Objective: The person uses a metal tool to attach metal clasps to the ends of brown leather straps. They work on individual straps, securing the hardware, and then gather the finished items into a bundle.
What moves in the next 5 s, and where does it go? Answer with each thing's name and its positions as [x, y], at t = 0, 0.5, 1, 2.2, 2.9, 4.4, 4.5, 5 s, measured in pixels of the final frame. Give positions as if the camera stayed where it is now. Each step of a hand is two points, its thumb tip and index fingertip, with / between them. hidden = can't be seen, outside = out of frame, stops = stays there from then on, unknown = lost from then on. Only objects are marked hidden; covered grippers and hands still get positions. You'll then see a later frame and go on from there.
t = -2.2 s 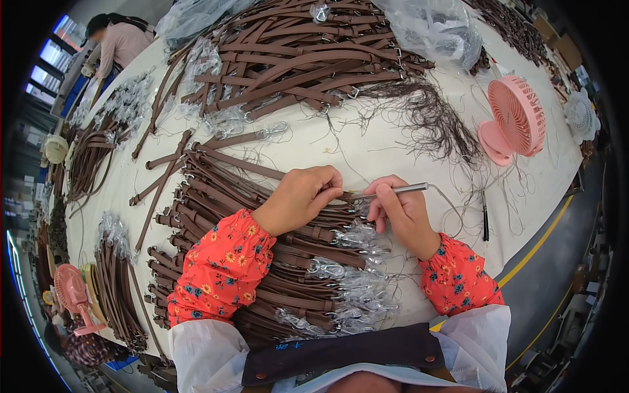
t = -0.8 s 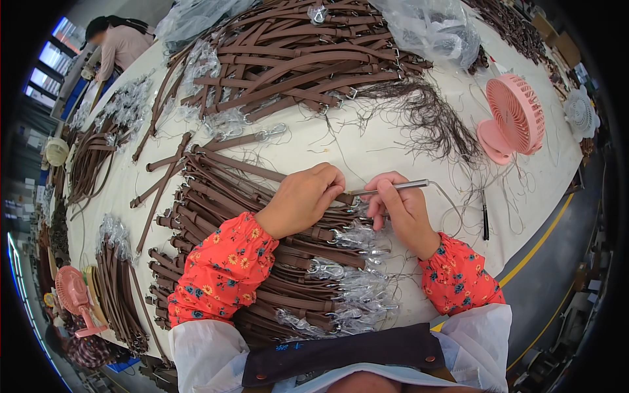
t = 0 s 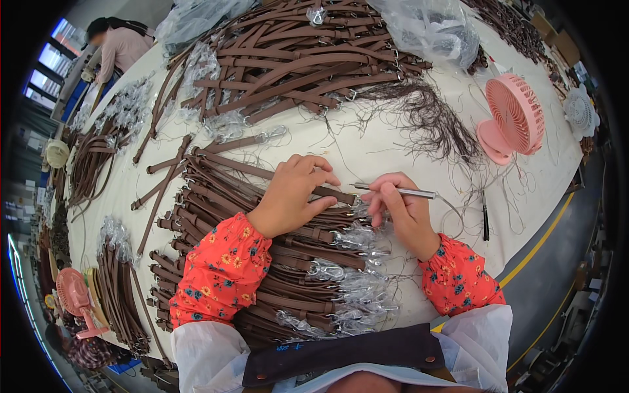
silver corded metal pen tool: [395, 191] [392, 192] [396, 189] [395, 189] [393, 189] [362, 210] stops
brown leather strap with clasp: [221, 147] [221, 147] [221, 147] [221, 147] [221, 147] [209, 153] [208, 157] [76, 159]
left hand: [330, 193]/[329, 180] [333, 201]/[329, 191] [332, 197]/[334, 193] [339, 197]/[332, 195] [335, 198]/[334, 193] [223, 157]/[216, 138] [224, 157]/[219, 143] [82, 157]/[76, 149]
right hand: [385, 187]/[372, 188] [381, 191]/[374, 185] [385, 184]/[370, 193] [383, 183]/[369, 193] [381, 185]/[367, 193] [351, 223]/[349, 215] [351, 222]/[348, 215] [355, 219]/[351, 213]

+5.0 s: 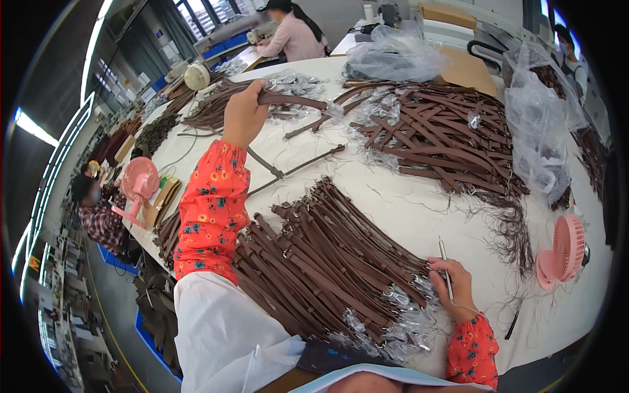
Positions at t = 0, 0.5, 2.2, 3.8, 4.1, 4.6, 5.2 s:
silver corded metal pen tool: [445, 268] [447, 267] [456, 263] [451, 265] [458, 249] [468, 247] [465, 241]
brown leather strap with clasp: [258, 98] [217, 109] hidden hidden hidden hidden hidden
brown leather strap with clasp: [295, 169] [295, 169] [295, 169] [374, 207] [371, 223] [368, 225] [374, 222]
left hand: [269, 102]/[266, 93] [227, 109]/[224, 100] [219, 115]/[215, 123] [422, 226]/[424, 220] [427, 241]/[429, 236] [423, 242]/[425, 236] [423, 250]/[436, 235]
right hand: [434, 274]/[435, 268] [438, 273]/[438, 268] [449, 261]/[442, 261] [437, 271]/[439, 262] [445, 254]/[449, 243] [457, 255]/[459, 249] [461, 240]/[459, 225]

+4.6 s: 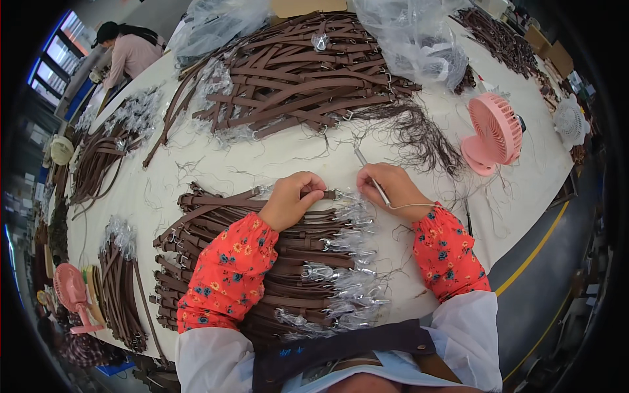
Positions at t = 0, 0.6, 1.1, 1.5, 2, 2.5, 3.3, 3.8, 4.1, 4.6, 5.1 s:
left hand: [320, 195]/[320, 187] [324, 204]/[329, 182] [332, 207]/[334, 192] [331, 201]/[328, 195] [322, 195]/[319, 195] unknown
right hand: [365, 191]/[363, 184] [356, 179]/[348, 162] [366, 166]/[355, 157] [368, 167]/[355, 159] [359, 178]/[351, 192] [354, 184]/[347, 195] [354, 183]/[346, 193] [356, 181]/[348, 190] [361, 179]/[349, 182] [361, 182]/[348, 182] [352, 188]/[343, 192]

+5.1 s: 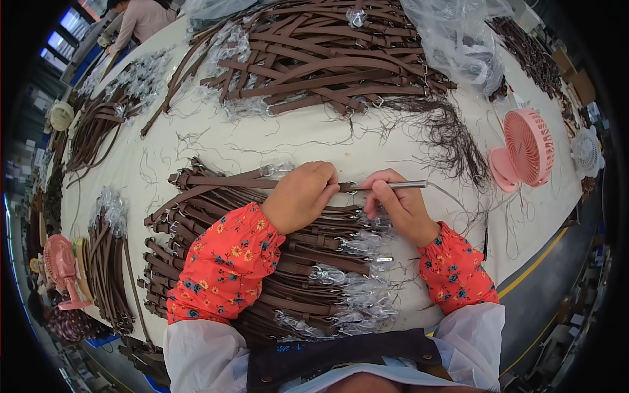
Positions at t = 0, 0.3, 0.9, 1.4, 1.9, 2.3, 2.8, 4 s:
brown leather strap with clasp: [208, 186] [208, 186] [208, 186] [208, 186] [208, 186] [208, 186] [208, 186] [245, 180]
left hand: [335, 189]/[330, 184] [335, 186]/[329, 182] [334, 186]/[329, 182] [340, 199]/[342, 181] [337, 194]/[334, 190] [336, 190]/[331, 187] [336, 191]/[331, 188] [312, 180]/[315, 166]
right hand: [377, 185]/[364, 187] [374, 186]/[362, 188] [375, 186]/[362, 188] [391, 177]/[372, 175] [388, 180]/[371, 183] [376, 188]/[363, 193] [374, 189]/[362, 191] [376, 183]/[370, 172]

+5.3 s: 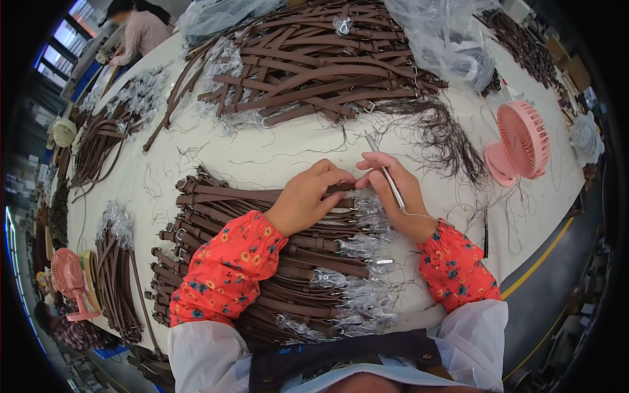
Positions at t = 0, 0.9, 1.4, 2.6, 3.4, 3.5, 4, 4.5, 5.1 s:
left hand: [340, 196]/[349, 185] [333, 199]/[334, 197] [335, 211]/[334, 205] [337, 194]/[334, 189] [325, 182]/[321, 177] [324, 178]/[320, 172] [333, 195]/[330, 188] [340, 199]/[348, 192] [333, 184]/[332, 180]
right hand: [376, 175]/[367, 158] [378, 175]/[366, 182] [378, 174]/[366, 181] [378, 174]/[366, 187] [379, 174]/[367, 183] [381, 173]/[368, 179] [381, 178]/[370, 169] [385, 170]/[371, 165] [380, 175]/[366, 183]

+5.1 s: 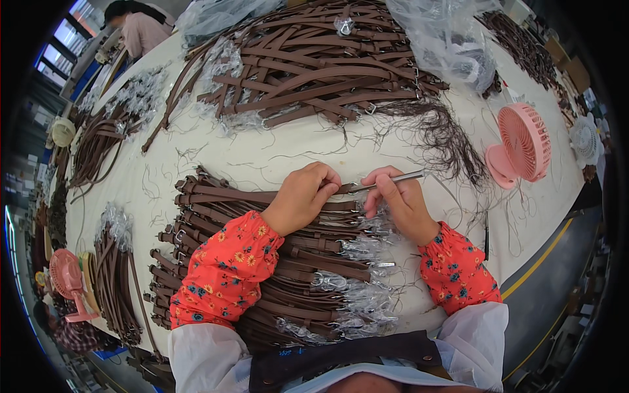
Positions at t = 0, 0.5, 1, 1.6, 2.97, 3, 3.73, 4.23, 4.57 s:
silver corded metal pen tool: [389, 180] [387, 181] [388, 180] [386, 181] [363, 201] [364, 202] [380, 188] [463, 219] [364, 296]
bundle of brown leather straps: [280, 258] [280, 258] [280, 258] [280, 258] [258, 286] [258, 286] [268, 265] [277, 243] [265, 255]
left hand: [333, 187]/[333, 182] [334, 189]/[334, 185] [334, 195]/[335, 188] [333, 190]/[333, 186] [265, 375]/[267, 317] [267, 372]/[267, 317] [291, 327]/[285, 272] [335, 299]/[323, 241] [355, 289]/[388, 289]
right hand: [382, 177]/[367, 185] [379, 178]/[364, 186] [381, 175]/[365, 185] [378, 176]/[363, 186] [351, 211]/[346, 202] [351, 212]/[346, 201] [368, 194]/[362, 179] [492, 222]/[467, 217] [364, 313]/[353, 311]

